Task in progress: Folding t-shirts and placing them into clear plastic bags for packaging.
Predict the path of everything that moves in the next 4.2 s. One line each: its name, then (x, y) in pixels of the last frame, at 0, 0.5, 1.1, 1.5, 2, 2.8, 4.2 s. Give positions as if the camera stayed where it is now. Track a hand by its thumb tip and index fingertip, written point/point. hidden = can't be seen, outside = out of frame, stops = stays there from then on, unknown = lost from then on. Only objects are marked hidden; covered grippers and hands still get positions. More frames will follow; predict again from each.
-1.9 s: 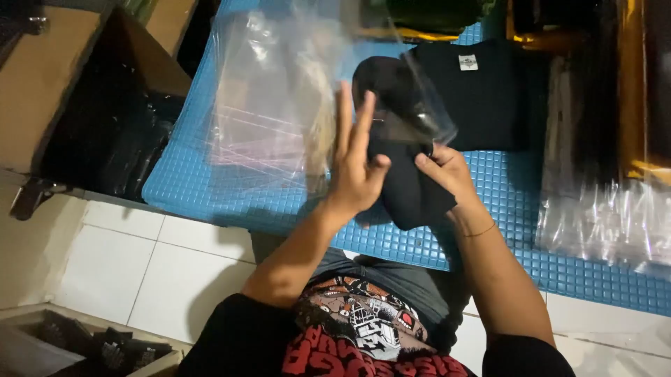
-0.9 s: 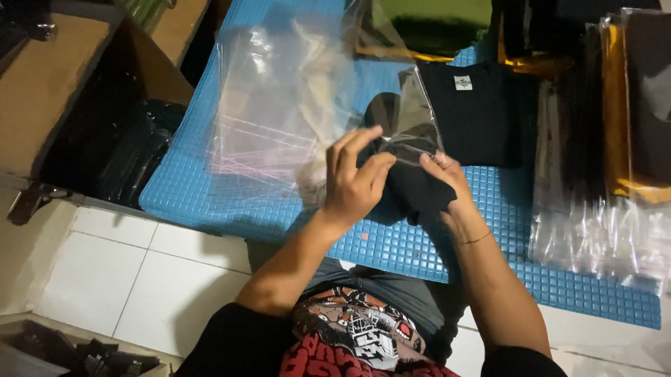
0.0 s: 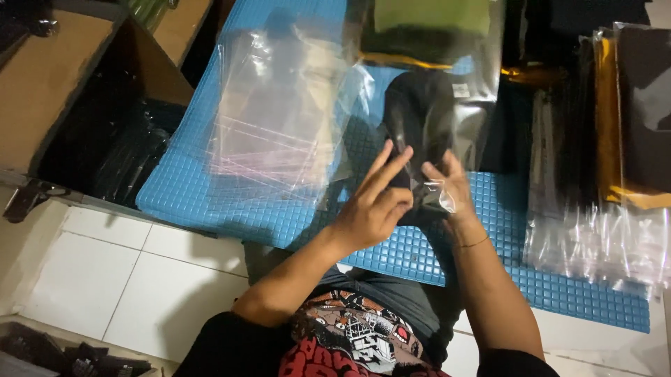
black folded t-shirt: (425, 145) (441, 142) (366, 193) (368, 197) (366, 195) (365, 208) (359, 186)
clear plastic bag: (430, 99) (444, 126) (390, 203) (389, 205) (385, 211) (384, 217) (374, 206)
left hand: (411, 198)/(406, 204) (425, 259)/(423, 251) (269, 182)/(324, 173) (246, 179)/(268, 165) (271, 191)/(288, 179) (321, 211)/(320, 180) (356, 232)/(356, 190)
right hand: (411, 164)/(422, 143) (442, 168)/(455, 142) (385, 218)/(373, 199) (384, 218)/(383, 185) (360, 234)/(359, 204) (346, 251)/(334, 198) (378, 247)/(370, 218)

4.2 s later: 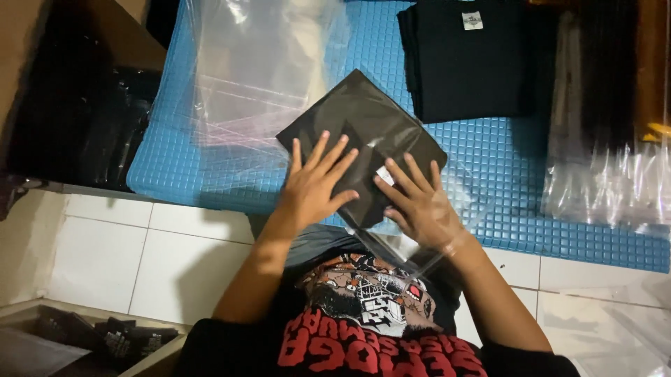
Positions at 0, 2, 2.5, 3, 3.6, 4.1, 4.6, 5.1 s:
black folded t-shirt: (362, 147) outside outside outside stops
clear plastic bag: (380, 168) outside outside outside stops
black folded t-shirt: (467, 60) (467, 60) (475, 58) (473, 67) (418, 136) (419, 135) (418, 139) (423, 114)
left hand: (361, 197)/(359, 151) outside (493, 133)/(504, 91) (452, 98)/(450, 94) (381, 186)/(379, 178) (383, 183)/(378, 179) (373, 188)/(380, 179) (371, 78)/(360, 76)

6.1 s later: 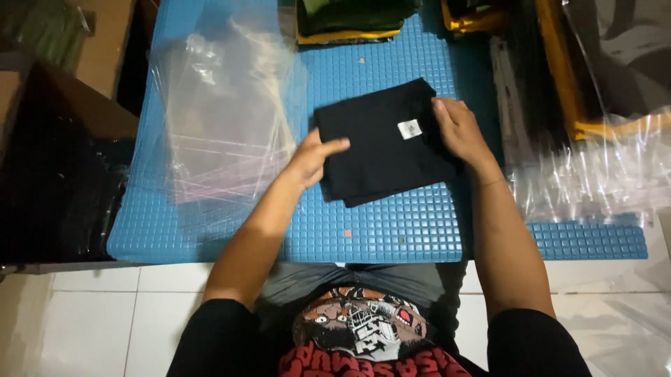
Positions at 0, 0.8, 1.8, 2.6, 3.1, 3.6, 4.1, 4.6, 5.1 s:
black folded t-shirt: (386, 141) (318, 128) (380, 157) (370, 151) (378, 147) (382, 153) (383, 139) (381, 201) (376, 165)
clear plastic bag: hidden hidden hidden (226, 115) (224, 117) (232, 114) (233, 116) (246, 117) (282, 103)
black folded t-shirt: hidden (411, 112) (426, 95) stops
left hand: (349, 140)/(344, 121) (293, 134)/(291, 98) (330, 143)/(309, 110) (376, 166)/(375, 160) (224, 162)/(227, 153) (226, 148)/(228, 152) (264, 159)/(258, 134) (303, 175)/(300, 150) (332, 152)/(338, 144)
right hand: (434, 103)/(427, 107) (389, 138)/(397, 102) (399, 146)/(414, 92) (384, 187)/(389, 155) (396, 165)/(395, 148) (395, 165)/(396, 149) (400, 160)/(394, 147) (401, 208)/(393, 205) (396, 176)/(390, 167)

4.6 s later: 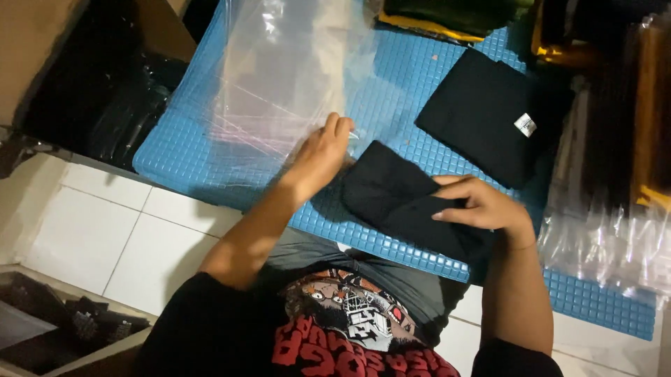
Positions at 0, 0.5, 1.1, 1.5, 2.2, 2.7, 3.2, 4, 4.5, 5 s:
black folded t-shirt: (411, 204) (414, 168) (422, 146) (376, 152) (439, 137) (470, 127) (465, 140) (418, 158) (412, 163) (403, 159)
clear plastic bag: (309, 79) (352, 76) (388, 77) (375, 100) (429, 82) (473, 91) (469, 150) (437, 174) (431, 178) (421, 178)
left hand: (341, 154)/(348, 129) (382, 141)/(391, 134) (391, 150)/(404, 140) (423, 167)/(436, 158) (447, 237)/(451, 159) (484, 256)/(507, 192) (352, 154)/(386, 125) (367, 149)/(370, 124) (381, 170)/(387, 131) (374, 186)/(385, 141)
right hand: (429, 217)/(423, 212) (434, 184)/(431, 174) (436, 173)/(438, 165) (407, 183)/(411, 175) (435, 153)/(427, 148) (465, 153)/(453, 144) (470, 170)/(482, 153) (391, 207)/(398, 150) (386, 210)/(392, 143) (387, 200)/(404, 143)

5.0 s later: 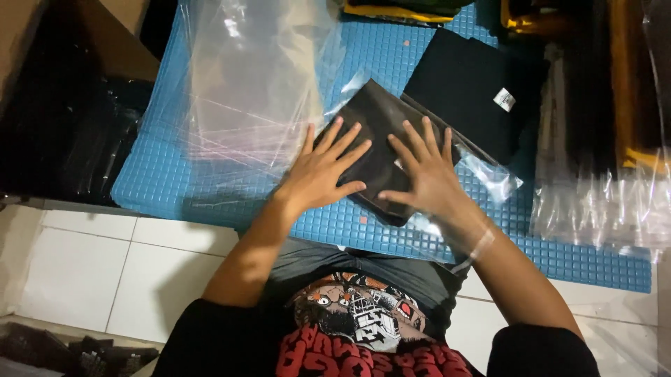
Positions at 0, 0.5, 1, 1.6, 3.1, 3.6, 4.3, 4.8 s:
black folded t-shirt: (390, 152) (385, 148) (369, 138) (366, 148) hidden (655, 76) stops
clear plastic bag: (411, 170) (406, 167) (379, 160) (370, 178) hidden (652, 101) stops
black folded t-shirt: (474, 91) (474, 91) (474, 91) (474, 91) (474, 91) (434, 132) (405, 136) (413, 126)
left hand: (365, 185)/(370, 138) (366, 183)/(373, 138) (334, 178)/(340, 132) (337, 189)/(306, 161) (608, 80)/(598, 65) (389, 149)/(408, 142) (382, 160)/(362, 135) (361, 163)/(381, 134)
right hand: (380, 197)/(389, 138) (393, 201)/(401, 147) (439, 286)/(428, 258) (415, 189)/(423, 180) unknown

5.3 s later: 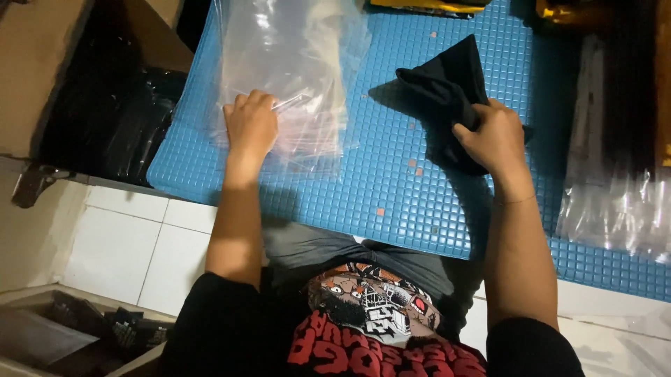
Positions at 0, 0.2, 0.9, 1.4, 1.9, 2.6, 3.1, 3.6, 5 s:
black folded t-shirt: (456, 105) (460, 104) (473, 96) (422, 161) (428, 127) (405, 104) (444, 113) (451, 103) (502, 93)
clear plastic bag: (285, 73) (284, 71) (310, 66) (316, 73) (328, 56) (397, 63) (453, 61) (474, 69) (494, 86)
left hand: (269, 112)/(276, 104) (296, 114)/(293, 111) (343, 135)/(342, 137) (347, 137)/(336, 117) (364, 129)/(370, 118) (452, 202)/(451, 151) (464, 200)/(453, 119) (477, 208)/(474, 125) (410, 200)/(384, 125)
right hand: (454, 128)/(465, 124) (458, 127)/(469, 123) (472, 123)/(484, 121) (446, 183)/(467, 183) (437, 152)/(450, 147) (434, 129)/(440, 123) (459, 131)/(437, 118) (493, 119)/(449, 109) (510, 119)/(463, 104)

